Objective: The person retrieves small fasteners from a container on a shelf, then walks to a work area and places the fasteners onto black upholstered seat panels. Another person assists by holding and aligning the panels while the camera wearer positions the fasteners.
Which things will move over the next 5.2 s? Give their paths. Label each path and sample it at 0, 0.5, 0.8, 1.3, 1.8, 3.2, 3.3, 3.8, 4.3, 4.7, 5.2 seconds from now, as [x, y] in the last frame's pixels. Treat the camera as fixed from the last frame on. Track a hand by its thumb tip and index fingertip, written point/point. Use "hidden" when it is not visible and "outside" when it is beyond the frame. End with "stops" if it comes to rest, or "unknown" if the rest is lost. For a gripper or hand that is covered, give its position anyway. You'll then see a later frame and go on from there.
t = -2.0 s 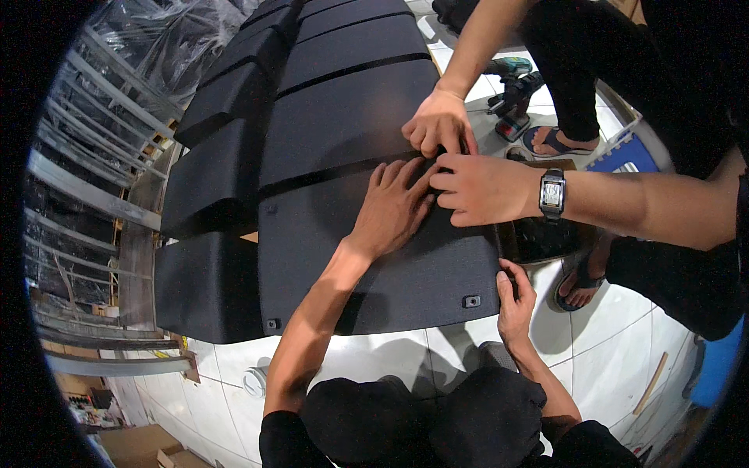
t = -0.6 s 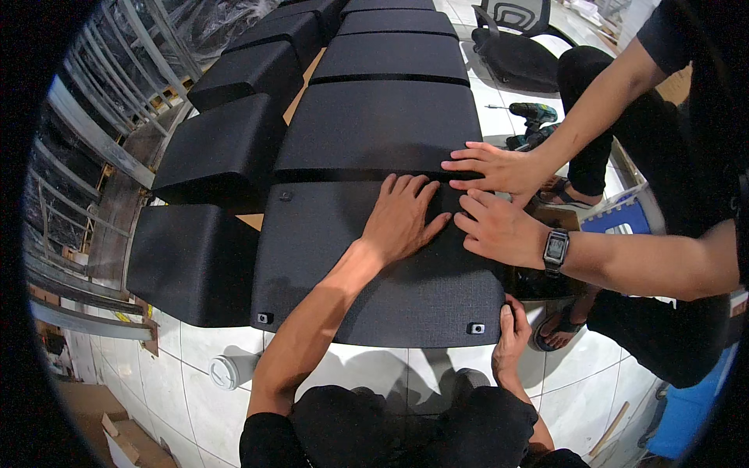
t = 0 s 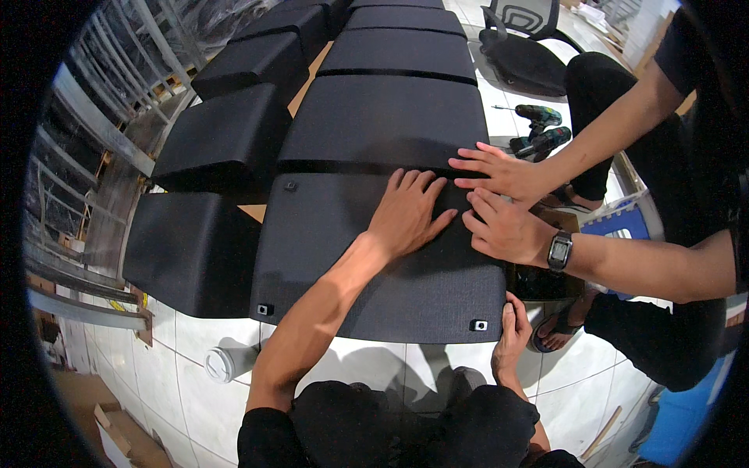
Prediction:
left hand: [449, 214]/[440, 179] [453, 214]/[443, 180] [447, 220]/[437, 189] [303, 355]/[302, 342] [298, 354]/[289, 343] [303, 333]/[272, 288] [302, 334]/[274, 289] [290, 333]/[251, 295] [281, 217]/[274, 190] [305, 209]/[288, 174] [306, 207]/[290, 175]
right hand: [509, 306]/[504, 295] [513, 303]/[506, 296] [522, 299]/[511, 290] [520, 302]/[516, 291] [523, 303]/[517, 293] [302, 338]/[280, 308] [301, 333]/[281, 307] [305, 341]/[286, 309] [328, 217]/[319, 191] [309, 203]/[297, 177] [309, 206]/[298, 188]

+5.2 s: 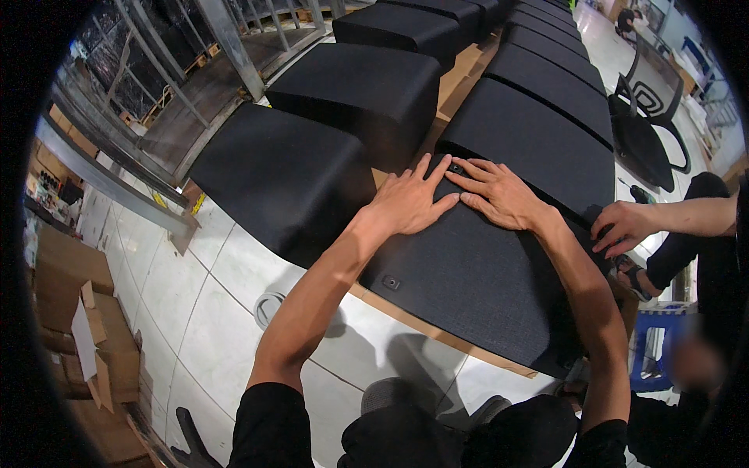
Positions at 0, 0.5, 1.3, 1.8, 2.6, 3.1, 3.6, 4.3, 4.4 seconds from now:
right hand: [461, 197]/[448, 174] [475, 186]/[466, 159] [462, 185]/[464, 151] [458, 177]/[458, 159] [474, 326]/[487, 283] [464, 334]/[481, 294] [464, 329]/[480, 298] [464, 345]/[474, 312] [465, 351]/[474, 320]

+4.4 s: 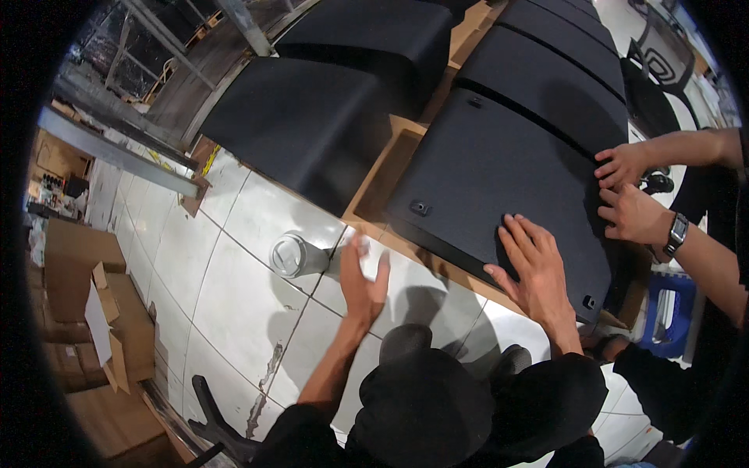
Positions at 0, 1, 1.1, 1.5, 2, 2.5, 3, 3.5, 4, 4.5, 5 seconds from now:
left hand: [391, 260]/[365, 230] [407, 362]/[410, 355] [393, 353]/[391, 350] outside/[312, 460] [282, 353]/[285, 354] outside/[450, 464] outside [668, 433]/[653, 433] unknown
right hand: [489, 283]/[498, 247] [493, 390]/[499, 379] [503, 388]/[510, 378] outside/[330, 431] unknown

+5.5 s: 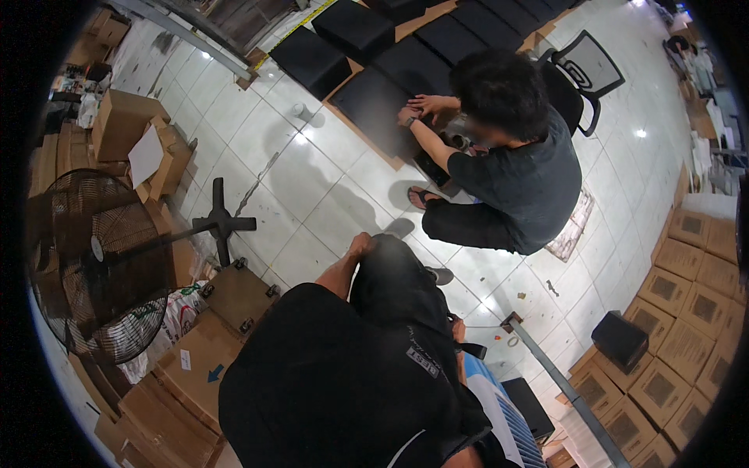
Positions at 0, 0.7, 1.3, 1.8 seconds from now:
left hand: [377, 241]/[370, 246] [378, 181]/[378, 178] [384, 153]/[391, 147] [387, 157]/[391, 153]
right hand: [448, 316]/[448, 312] [434, 326]/[436, 333] [422, 129]/[420, 126] [412, 196]/[422, 194]

